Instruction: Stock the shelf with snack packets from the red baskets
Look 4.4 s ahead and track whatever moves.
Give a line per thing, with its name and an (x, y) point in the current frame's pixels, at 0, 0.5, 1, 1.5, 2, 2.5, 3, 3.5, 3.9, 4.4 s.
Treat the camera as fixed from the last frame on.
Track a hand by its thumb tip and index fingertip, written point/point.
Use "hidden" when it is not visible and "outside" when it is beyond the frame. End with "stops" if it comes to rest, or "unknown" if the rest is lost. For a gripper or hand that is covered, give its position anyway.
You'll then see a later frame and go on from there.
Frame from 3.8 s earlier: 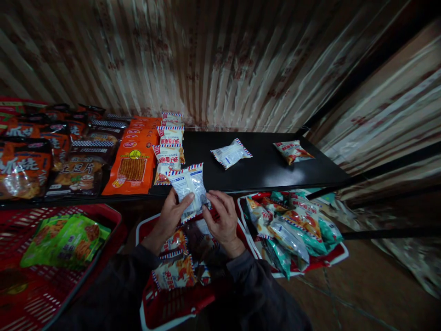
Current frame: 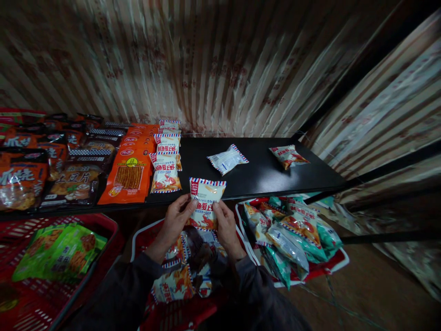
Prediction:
white snack packet with striped edges: (205, 203) (205, 205) (206, 205) (204, 205) (203, 205) (202, 208) (203, 206) (207, 203) (201, 195) (199, 189)

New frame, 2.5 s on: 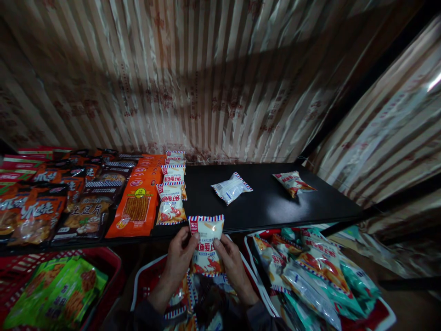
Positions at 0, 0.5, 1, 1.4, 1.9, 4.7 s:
white snack packet with striped edges: (206, 244) (207, 242) (211, 238) (205, 229) (203, 222) (197, 160)
left hand: (200, 233)/(200, 232) (201, 235)/(201, 228) (205, 241)/(207, 237) (200, 237)/(200, 230) (198, 232)/(198, 224) (201, 169)/(201, 166)
right hand: (214, 241)/(207, 234) (215, 238)/(208, 234) (220, 235)/(212, 234) (216, 240)/(212, 227) (212, 241)/(211, 228) unknown

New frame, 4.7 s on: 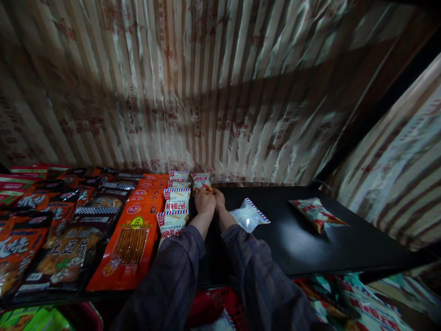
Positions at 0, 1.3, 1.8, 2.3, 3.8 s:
left hand: (207, 193)/(207, 189) (212, 195)/(213, 190) (214, 209)/(215, 199) (204, 281)/(208, 261) (170, 262)/(166, 235)

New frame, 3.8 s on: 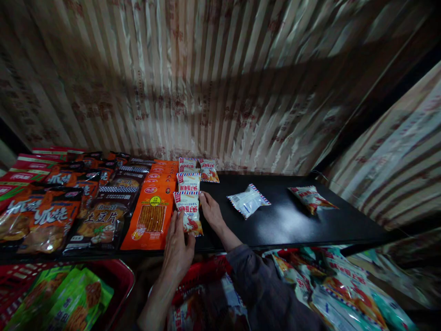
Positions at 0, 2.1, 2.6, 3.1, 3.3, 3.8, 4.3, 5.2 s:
white snack packet with striped edges: (249, 201) (249, 201) (249, 201) (249, 201) (245, 200) (243, 205) (266, 198) (243, 235)
left hand: (189, 232)/(183, 211) (186, 232)/(182, 213) (187, 232)/(183, 212) (217, 240)/(219, 226) (231, 245)/(232, 231) (229, 251)/(231, 239) (224, 253)/(226, 241) (227, 248)/(224, 240)

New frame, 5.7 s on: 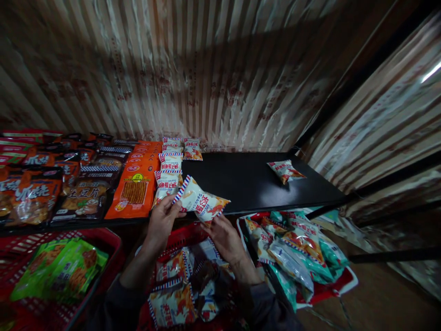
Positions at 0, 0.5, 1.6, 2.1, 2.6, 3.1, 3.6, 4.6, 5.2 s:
white snack packet with striped edges: (201, 202) (197, 204) (192, 204) (191, 205) (187, 208) (188, 206) (187, 209) (195, 202) (208, 220)
left hand: (185, 200)/(182, 197) (181, 201)/(175, 199) (172, 197)/(168, 202) (172, 197)/(167, 202) (165, 197)/(161, 199) (167, 197)/(162, 200) (167, 196)/(163, 199) (189, 210)/(181, 198) (201, 226)/(196, 209)
right hand: (214, 218)/(214, 212) (211, 217)/(212, 214) (205, 223)/(205, 219) (204, 223)/(203, 218) (204, 225)/(201, 219) (204, 226)/(200, 218) (208, 221)/(209, 222) (214, 216)/(209, 215) (224, 204)/(221, 204)

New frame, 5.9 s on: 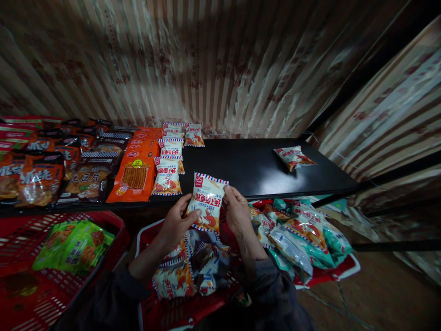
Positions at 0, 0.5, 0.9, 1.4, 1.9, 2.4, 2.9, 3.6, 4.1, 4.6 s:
white snack packet with striped edges: (207, 203) (190, 184) (193, 186) (194, 187) (193, 182) (192, 182) (186, 189) (172, 190) (176, 191) (173, 193)
left hand: (202, 210)/(195, 195) (188, 198)/(176, 184) (190, 197)/(181, 185) (191, 197)/(181, 185) (191, 199)/(178, 183) (189, 199)/(172, 177) (170, 185)/(178, 178) (158, 186)/(155, 180) (153, 180)/(158, 181) (150, 178)/(152, 183)
right hand: (226, 187)/(221, 189) (209, 198)/(204, 193) (209, 195)/(206, 193) (211, 195)/(209, 192) (206, 200)/(206, 188) (206, 203)/(205, 190) (201, 213)/(187, 203) (195, 216)/(192, 208) (183, 214)/(183, 223) (180, 220)/(183, 231)

